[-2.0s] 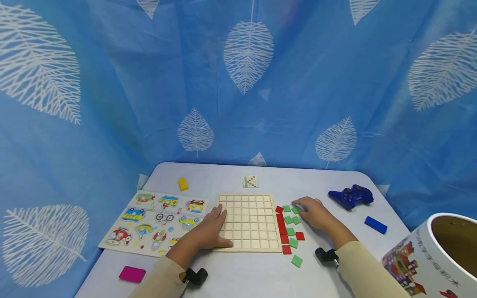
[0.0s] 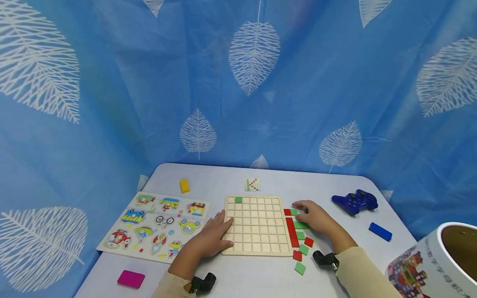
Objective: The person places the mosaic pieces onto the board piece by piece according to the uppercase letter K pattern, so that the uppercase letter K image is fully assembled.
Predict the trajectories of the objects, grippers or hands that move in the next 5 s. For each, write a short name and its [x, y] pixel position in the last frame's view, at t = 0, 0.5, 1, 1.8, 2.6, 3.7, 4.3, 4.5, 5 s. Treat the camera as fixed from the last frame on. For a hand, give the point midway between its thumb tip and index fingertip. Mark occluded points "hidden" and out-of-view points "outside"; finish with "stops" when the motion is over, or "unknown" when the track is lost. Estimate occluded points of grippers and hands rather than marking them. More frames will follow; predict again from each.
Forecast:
green square tile: [294, 212] [283, 203] [239, 207] stops
green square tile: [305, 225] [305, 225] [305, 225] [305, 225] [308, 226] [244, 212] stops
right hand: [295, 212] [282, 204] [240, 209] [255, 204] [308, 228] [241, 216] [295, 218] [305, 222] [297, 223]

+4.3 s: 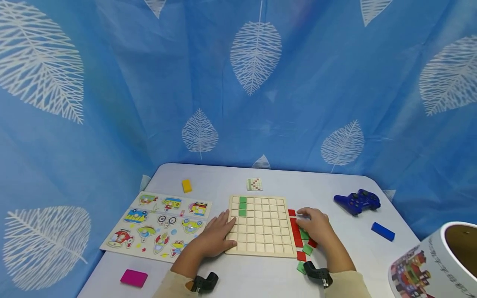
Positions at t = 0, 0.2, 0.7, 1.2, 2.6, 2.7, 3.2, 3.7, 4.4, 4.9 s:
green square tile: [301, 223] [300, 222] [300, 221] [244, 220] stops
green square tile: [305, 236] [305, 236] [305, 236] [305, 236] [306, 228] [303, 222] [245, 229] stops
right hand: [296, 218] [306, 222] [298, 222] [246, 223] [306, 230] [299, 226] [245, 233] [248, 230] [310, 251] [308, 247]

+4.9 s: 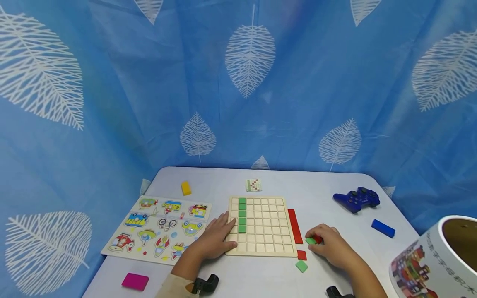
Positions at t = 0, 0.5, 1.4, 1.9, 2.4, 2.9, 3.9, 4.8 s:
green square tile: [311, 241] [310, 234] [243, 233] [242, 237] stops
green square tile: [302, 266] [302, 266] [302, 266] [302, 266] [302, 266] [302, 266] [287, 239] [242, 245]
right hand: [308, 245] [308, 234] [243, 236] [242, 240] [299, 247] [307, 257] [290, 245] [243, 250]

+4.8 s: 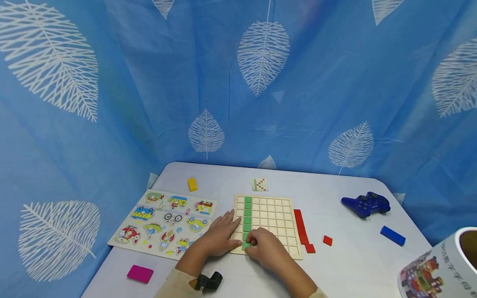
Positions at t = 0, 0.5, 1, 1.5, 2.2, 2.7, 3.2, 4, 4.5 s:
red square tile: [328, 241] [328, 241] [327, 240] [318, 228] [256, 221] stops
red square tile: [303, 233] [303, 233] [303, 233] [303, 233] [303, 233] [303, 233] [305, 229] [308, 223] [266, 214]
right hand: [248, 250] [248, 248] [327, 239] [313, 232] [256, 224] [266, 218] [314, 229] [306, 224] [264, 216]

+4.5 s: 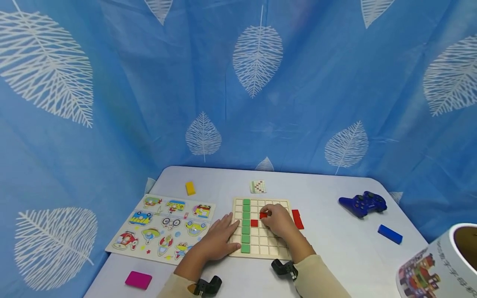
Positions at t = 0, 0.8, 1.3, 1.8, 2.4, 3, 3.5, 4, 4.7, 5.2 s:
red square tile: [300, 226] [305, 224] [308, 224] [271, 209] stops
red square tile: [295, 213] [295, 213] [295, 213] hidden hidden hidden [299, 212] [299, 206] [277, 202] [276, 203]
right hand: [263, 218] [307, 224] [310, 228] [273, 212] [272, 214] [276, 211] [303, 213] [300, 208] [277, 204] [297, 224]

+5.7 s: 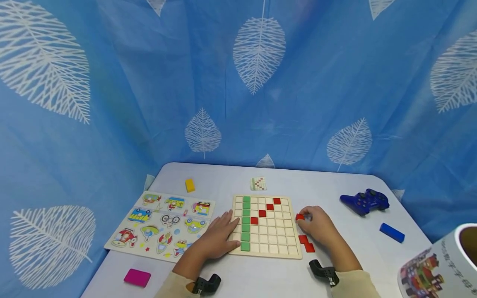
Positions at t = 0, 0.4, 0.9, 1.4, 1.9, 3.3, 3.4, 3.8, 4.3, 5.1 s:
red square tile: [300, 217] [267, 226] [263, 228] stops
red square tile: [303, 239] [303, 239] [303, 239] [306, 235] [308, 231] [273, 239] stops
red square tile: [309, 248] [309, 248] [309, 248] [309, 248] [309, 248] [309, 248] [309, 248] [308, 243] [305, 237] [283, 249]
right hand: [298, 221] [266, 230] [264, 233] [298, 233] [310, 234] [287, 241] [297, 245] [307, 248] [302, 243] [285, 253]

